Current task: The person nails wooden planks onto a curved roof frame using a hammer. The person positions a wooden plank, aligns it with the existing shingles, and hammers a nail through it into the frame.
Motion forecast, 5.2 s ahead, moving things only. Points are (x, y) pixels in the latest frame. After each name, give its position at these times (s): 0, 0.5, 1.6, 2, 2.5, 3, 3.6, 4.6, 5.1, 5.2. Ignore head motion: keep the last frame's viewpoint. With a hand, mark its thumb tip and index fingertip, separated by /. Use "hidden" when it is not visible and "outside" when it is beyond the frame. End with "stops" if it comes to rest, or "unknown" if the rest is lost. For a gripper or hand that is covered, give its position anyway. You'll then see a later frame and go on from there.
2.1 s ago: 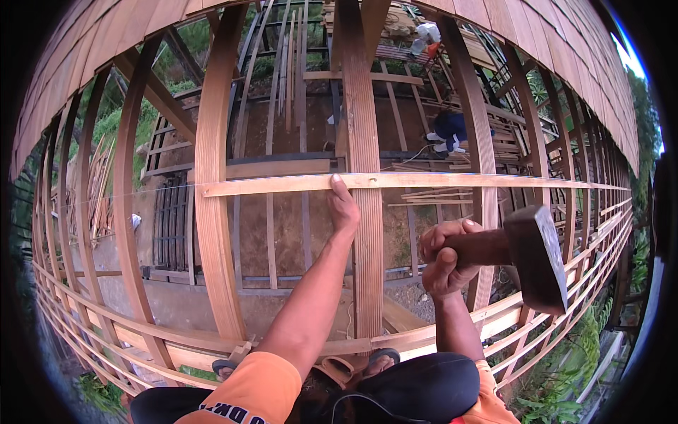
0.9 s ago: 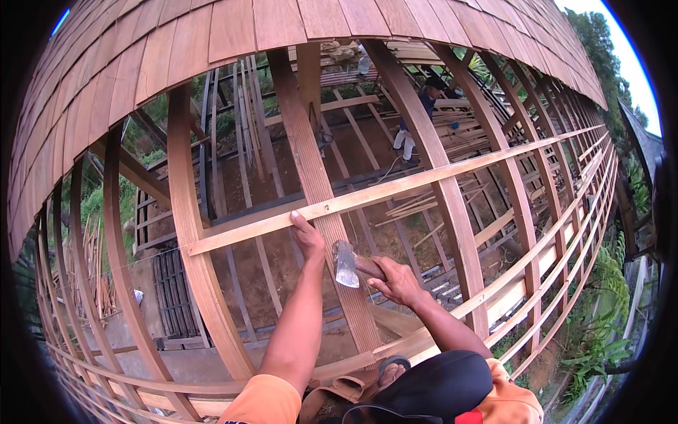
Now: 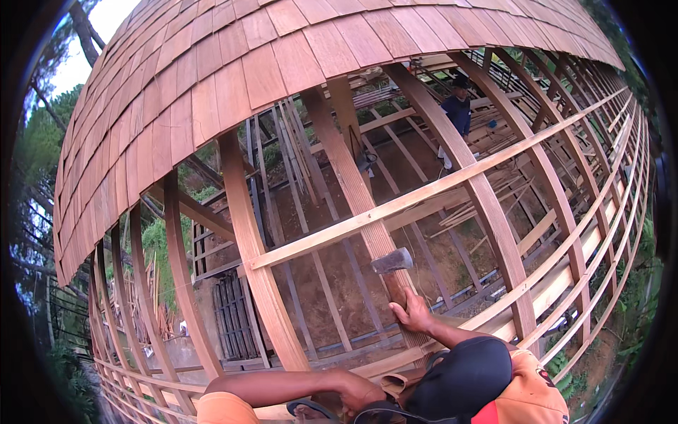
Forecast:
hatchet-style hammer with wooden handle: (394, 281) (395, 281) (412, 280) (401, 279) stops
left hand: (380, 411)/(366, 410) (379, 419)/(382, 416) (245, 320)/(224, 285) (226, 290)/(229, 278) (308, 336)/(308, 332) (311, 340)/(306, 334) stops

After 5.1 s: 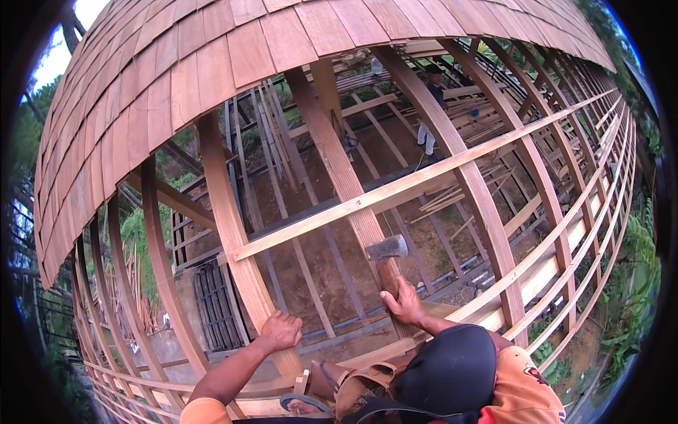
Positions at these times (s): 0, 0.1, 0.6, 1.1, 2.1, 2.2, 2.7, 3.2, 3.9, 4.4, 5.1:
hatchet-style hammer with wooden handle: (388, 268) (386, 268) (385, 269) (385, 269) (384, 234) (381, 247) (378, 250) (385, 226) (395, 192) (391, 191) (397, 247)
small metal nail: hidden hidden hidden (306, 185) (311, 184) (317, 186) (348, 197) (352, 198) (352, 202) (354, 202) (361, 199)
left hand: (299, 332)/(293, 327) (299, 332)/(293, 327) (304, 310)/(301, 306) (302, 185)/(299, 180) (309, 187)/(303, 181) (307, 188)/(303, 181) (355, 194)/(353, 194) (361, 197)/(356, 198) (362, 200)/(359, 199) (364, 199)/(361, 198) (308, 209)/(281, 195)
right hand: (382, 293)/(391, 283) (381, 293)/(390, 282) (381, 294)/(390, 280) (382, 292)/(390, 278) (377, 260)/(386, 251) (372, 274)/(382, 262) (372, 276)/(381, 258) (388, 253)/(392, 233) (394, 223)/(400, 195) (396, 224)/(401, 201) (387, 270)/(393, 263)

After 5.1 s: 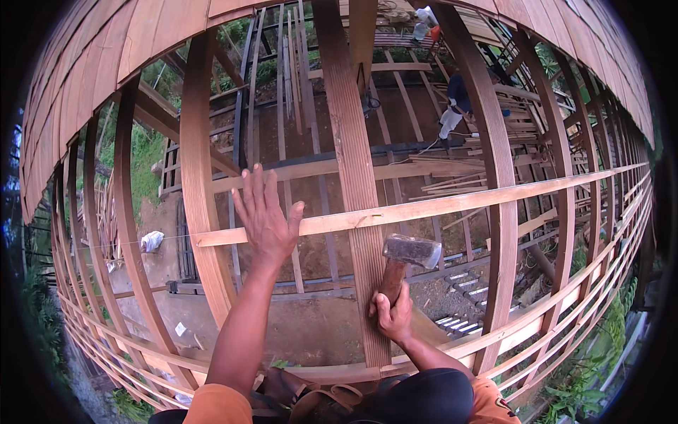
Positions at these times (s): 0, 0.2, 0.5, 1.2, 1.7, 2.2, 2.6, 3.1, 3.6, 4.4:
hatchet-style hammer with wooden handle: (398, 270) (401, 272) (400, 263) (509, 284) (522, 302) (480, 283) (543, 381) (544, 376) (540, 366) (524, 272)
left hand: (301, 201)/(271, 174) (307, 201)/(276, 171) (303, 201)/(284, 168) unknown
right hand: (379, 295)/(388, 287) (382, 295)/(390, 290) (387, 290)/(398, 271) (448, 298)/(480, 265) (447, 296)/(482, 266) (427, 288)/(449, 268) (480, 333)/(508, 289) (477, 326)/(501, 290) (498, 353)/(522, 307) (468, 283)/(485, 252)

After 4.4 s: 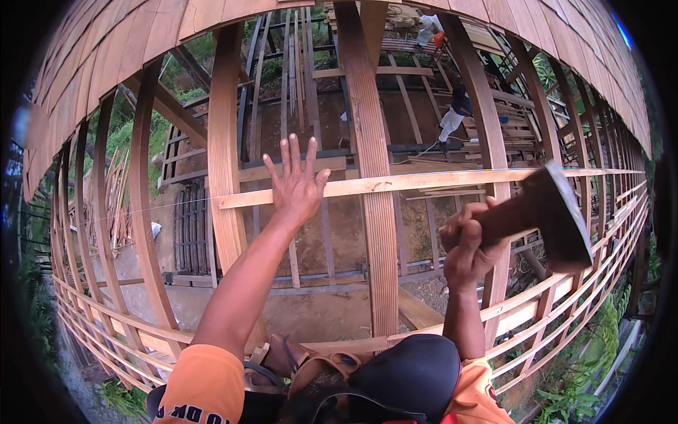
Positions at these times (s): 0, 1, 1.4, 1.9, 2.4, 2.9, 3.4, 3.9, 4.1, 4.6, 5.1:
hatchet-style hammer with wooden handle: (519, 217) (436, 243) (486, 229) (526, 235) (587, 261) (598, 298) (598, 320) (432, 251) (416, 288) (402, 282) (388, 284)
left hand: (325, 170)/(311, 140) (243, 194)/(272, 185) (253, 187)/(268, 181) (254, 185)/(269, 181) (255, 188)/(275, 187) (256, 186)/(277, 186) (258, 186)/(278, 188) (273, 229)/(273, 250) (238, 349)/(216, 340) (261, 361)/(252, 344) (249, 355)/(240, 340)
right hand: (475, 224)/(486, 205) (415, 257)/(418, 254) (448, 243)/(459, 215) (491, 261)/(489, 209) (554, 292)/(550, 206) (563, 321)/(573, 236) (559, 324)/(571, 233) (414, 275)/(418, 277) (401, 305)/(403, 302) (393, 304)/(397, 296) (383, 305)/(389, 289)

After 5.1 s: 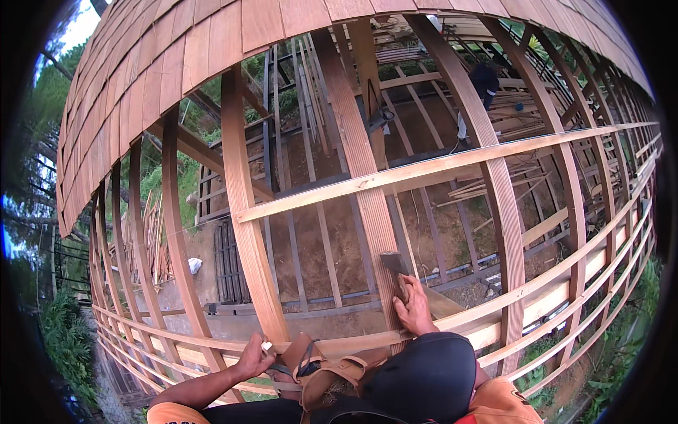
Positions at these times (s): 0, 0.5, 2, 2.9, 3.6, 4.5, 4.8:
hatchet-style hammer with wooden handle: (399, 278) (400, 274) (412, 266) (613, 246) (443, 260) (417, 259) (433, 259)
short notched wooden spacer stick: (271, 354) (257, 334) (263, 251) hidden (250, 269) stops
left hand: (274, 355)/(265, 341) (261, 329)/(254, 319) (276, 261)/(267, 253) (253, 248)/(235, 234) (265, 252)/(246, 234) (275, 242)/(255, 227) (276, 243)/(256, 228)
right hand: (397, 299)/(401, 283) (398, 299)/(402, 278) (404, 291)/(409, 278) (586, 263)/(615, 173) (424, 272)/(421, 272) (397, 280)/(401, 282) (409, 277)/(410, 275)

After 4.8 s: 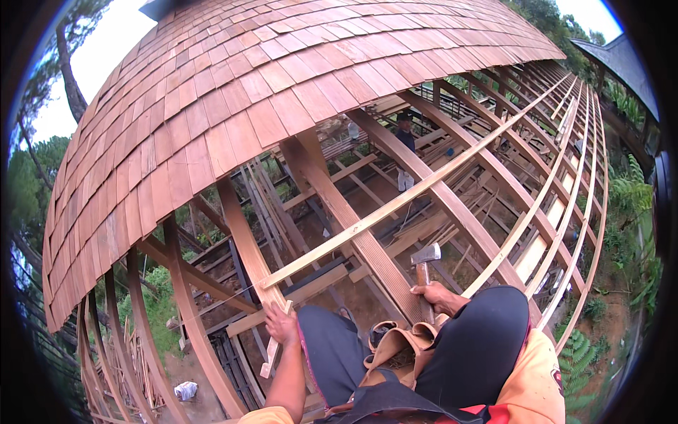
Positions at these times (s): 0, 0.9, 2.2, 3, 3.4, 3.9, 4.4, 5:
hatchet-style hammer with wooden handle: (424, 270) (552, 174) (470, 294) (470, 292) stops
short notched wooden spacer stick: (275, 341) (287, 340) (278, 344) (280, 360) (315, 378) (312, 378) (311, 383) (283, 363)
left hand: (293, 313)/(273, 304) (306, 311)/(279, 294) (292, 316)/(269, 303) (288, 339)/(282, 340) (322, 349)/(315, 350) (312, 346)/(312, 348) (294, 349)/(304, 347) (290, 335)/(272, 338)
right hand: (412, 291)/(413, 292) (545, 202)/(545, 191) (471, 305)/(461, 313) (473, 306)/(456, 312) (476, 303)/(458, 309) (477, 300)/(458, 304) (476, 302)/(458, 304) (471, 299)/(455, 301)

